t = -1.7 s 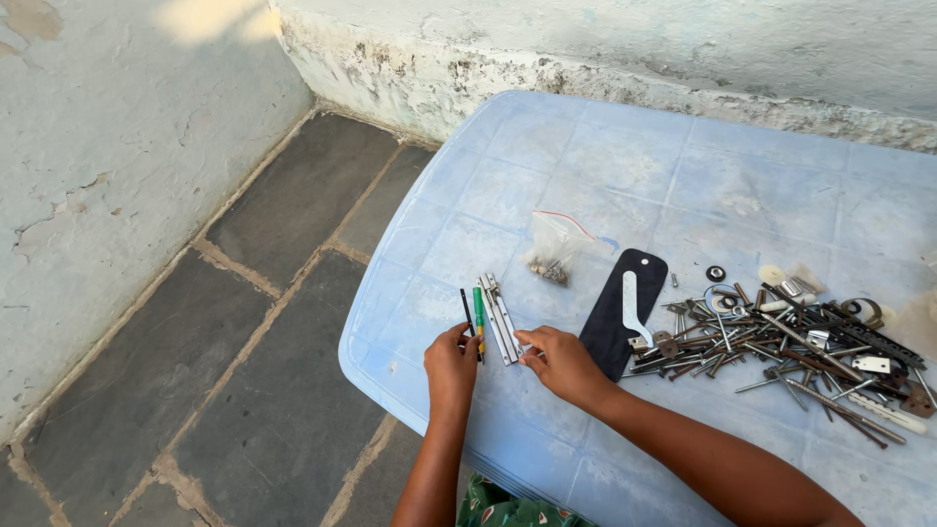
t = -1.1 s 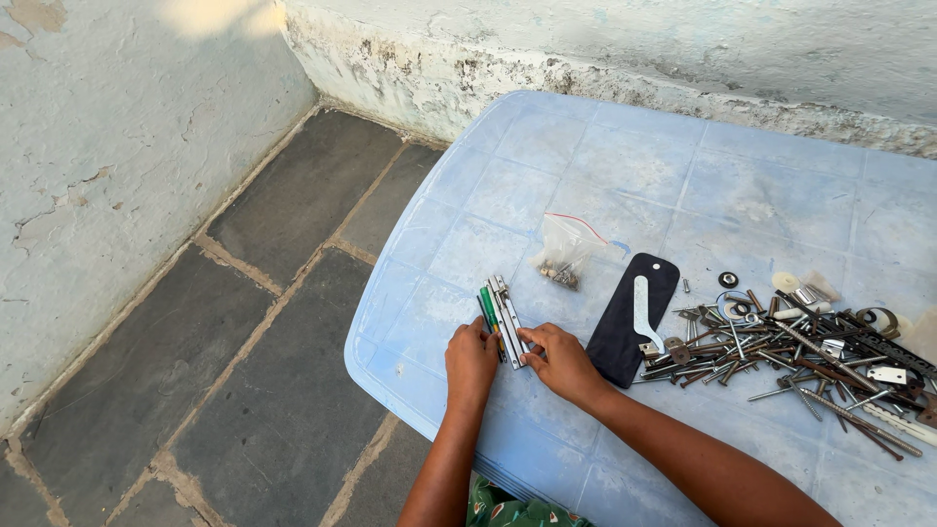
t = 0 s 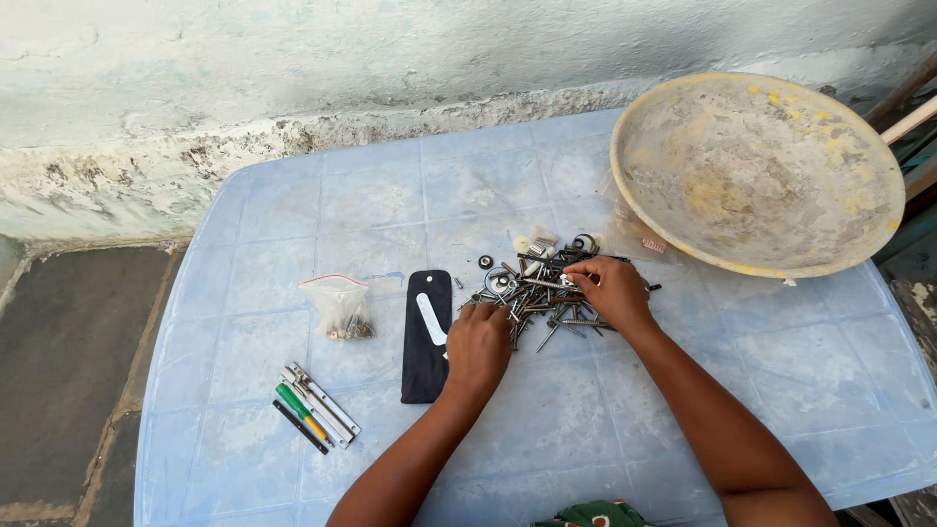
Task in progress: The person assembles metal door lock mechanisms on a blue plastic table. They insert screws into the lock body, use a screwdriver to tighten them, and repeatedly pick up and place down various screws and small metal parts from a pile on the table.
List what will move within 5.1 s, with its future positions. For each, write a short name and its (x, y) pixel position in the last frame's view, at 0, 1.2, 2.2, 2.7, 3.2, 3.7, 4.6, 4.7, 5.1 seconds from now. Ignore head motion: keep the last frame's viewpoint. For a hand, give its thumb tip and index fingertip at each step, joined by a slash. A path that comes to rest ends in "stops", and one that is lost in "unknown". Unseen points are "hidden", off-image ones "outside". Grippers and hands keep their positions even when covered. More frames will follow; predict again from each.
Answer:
thin black metal strip: hidden (545, 260) (350, 389) (288, 417) (301, 412) (303, 412) (296, 419) stops
left hand: (507, 323)/(508, 306) (512, 262)/(512, 257) (368, 397)/(369, 384) (306, 422)/(293, 414) (313, 420)/(297, 409) (323, 422)/(293, 409) (420, 344)/(409, 329) (446, 328)/(438, 316) (459, 319)/(458, 315)
right hand: (568, 278)/(567, 270) (569, 271)/(568, 255) (394, 406)/(390, 394) (383, 415)/(375, 401) (394, 418)/(384, 404) (396, 420)/(388, 407) (494, 279)/(493, 271) (508, 267)/(507, 257) (529, 271)/(528, 267)

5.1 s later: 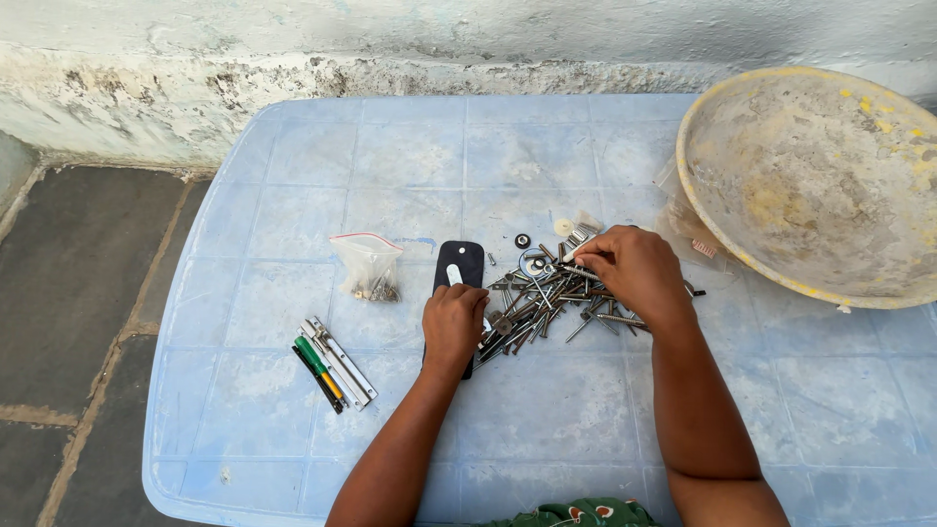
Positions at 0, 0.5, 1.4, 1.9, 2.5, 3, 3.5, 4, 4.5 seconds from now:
thin black metal strip: hidden hidden (502, 291) (481, 283) (351, 362) (314, 366) (317, 361) hidden hidden
left hand: (487, 297)/(486, 293) (490, 307)/(489, 297) (496, 303)/(491, 298) (485, 298)/(478, 282) (355, 369)/(349, 363) (321, 372)/(309, 364) (323, 366)/(312, 358) (465, 328)/(457, 329) (524, 320)/(516, 327)
right hand: (577, 262)/(577, 257) (527, 318)/(519, 312) (517, 289)/(516, 278) (489, 282)/(484, 237) (417, 367)/(399, 333) (384, 395)/(367, 370) (397, 381)/(383, 362) (501, 343)/(513, 336) (583, 297)/(578, 308)

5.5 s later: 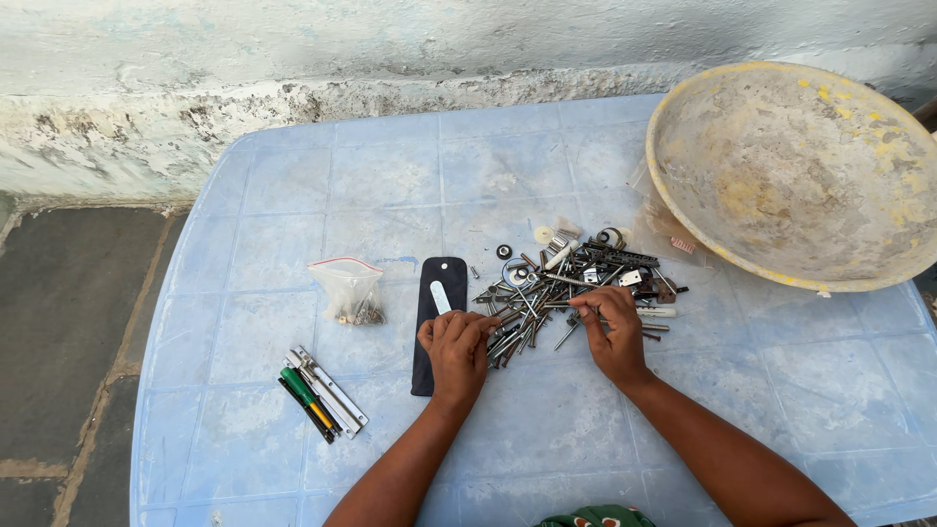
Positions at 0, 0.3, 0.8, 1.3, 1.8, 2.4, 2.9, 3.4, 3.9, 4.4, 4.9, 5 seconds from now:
thin black metal strip: hidden hidden hidden hidden hidden (522, 350) (516, 348) (491, 358) (350, 394) (324, 392) stops
left hand: (489, 327)/(496, 320) (493, 327)/(501, 316) (500, 344)/(495, 342) (491, 354)/(489, 352) (493, 352)/(490, 351) (518, 349)/(516, 345) (510, 344)/(507, 339) (486, 360)/(483, 356) (359, 398)/(354, 400) (323, 398)/(317, 399) stops
right hand: (580, 306)/(575, 303) (574, 314)/(571, 309) (574, 320)/(569, 312) (572, 323)/(566, 316) (572, 323)/(565, 316) (541, 372)/(537, 337) (538, 373)/(529, 340) (499, 406)/(490, 344) (381, 449)/(355, 387) (351, 438)/(328, 394) (352, 428)/(325, 390) (353, 428)/(326, 389)

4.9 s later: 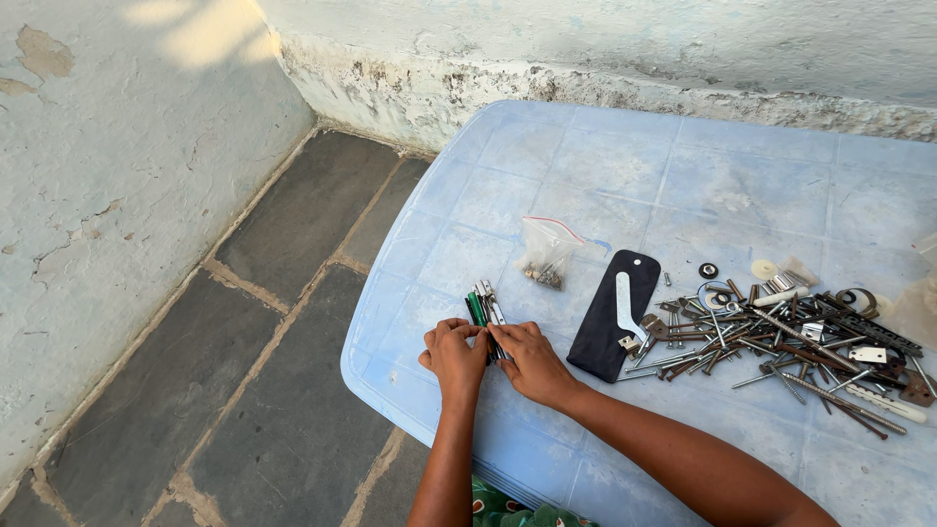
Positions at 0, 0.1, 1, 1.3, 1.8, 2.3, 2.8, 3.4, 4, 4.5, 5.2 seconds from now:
left hand: (485, 334)/(480, 331) (485, 334)/(481, 331) (666, 374)/(675, 351) (737, 354)/(727, 302) (745, 366)/(753, 328) (760, 378)/(759, 322) (772, 364)/(770, 310) (756, 369)/(756, 322) (740, 337)/(747, 304) (741, 341)/(741, 326) (738, 338)/(743, 329)
right hand: (501, 364)/(492, 323) (502, 365)/(493, 323) (580, 404)/(625, 317) (718, 360)/(742, 291) (847, 314)/(847, 298) (849, 315)/(856, 297) (854, 304)/(853, 288) (861, 313)/(855, 306) (836, 323)/(836, 318) (813, 322)/(843, 305) (825, 313)/(821, 296)

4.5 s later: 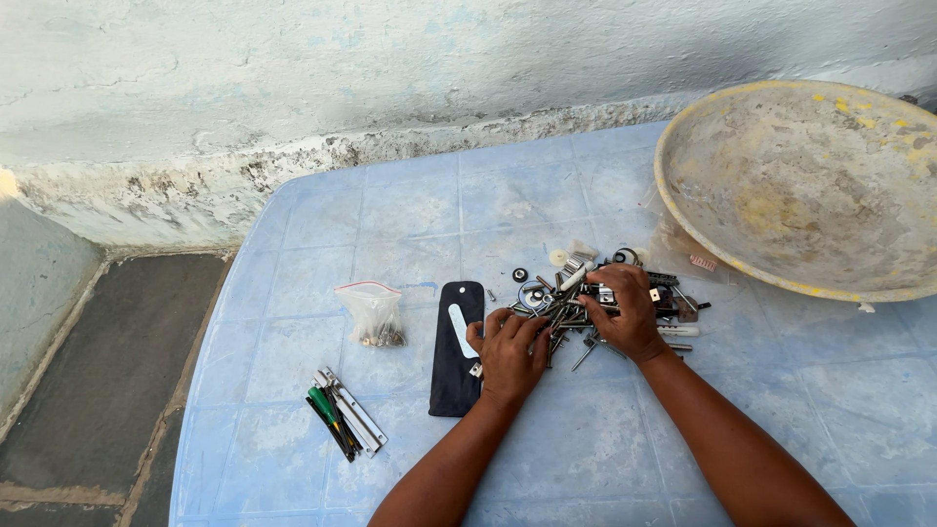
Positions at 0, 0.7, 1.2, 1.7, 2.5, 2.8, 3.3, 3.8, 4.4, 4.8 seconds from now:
slim dark metal rod: hidden (581, 283) (582, 285) (589, 279) (590, 277) (589, 278) (588, 279) (583, 280) (575, 287) (563, 292)
right hand: (582, 296)/(591, 275) (591, 284)/(585, 272) (585, 287)/(583, 267) (582, 288)/(589, 260) (579, 289)/(594, 257) (579, 289)/(595, 257) (584, 285)/(594, 261) (584, 286)/(585, 265) (585, 285)/(582, 265) (572, 296)/(572, 265)

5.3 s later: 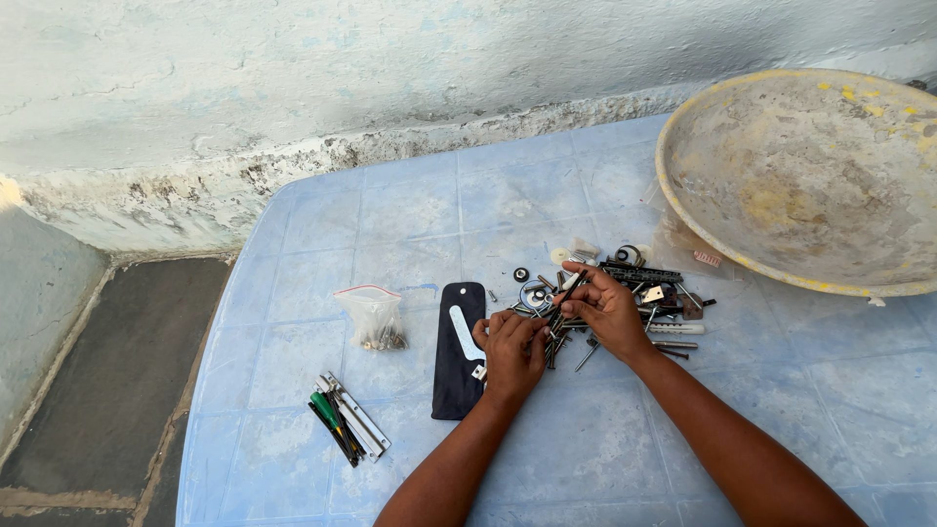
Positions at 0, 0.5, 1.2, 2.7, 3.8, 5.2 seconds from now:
slim dark metal rod: (568, 293) (566, 294) (564, 291) (571, 289) (575, 295) (558, 314)
left hand: (546, 329)/(544, 323) (544, 330)/(544, 323) (544, 329)/(544, 322) (545, 332)/(546, 324) (557, 339)/(549, 337) (533, 348)/(539, 347)

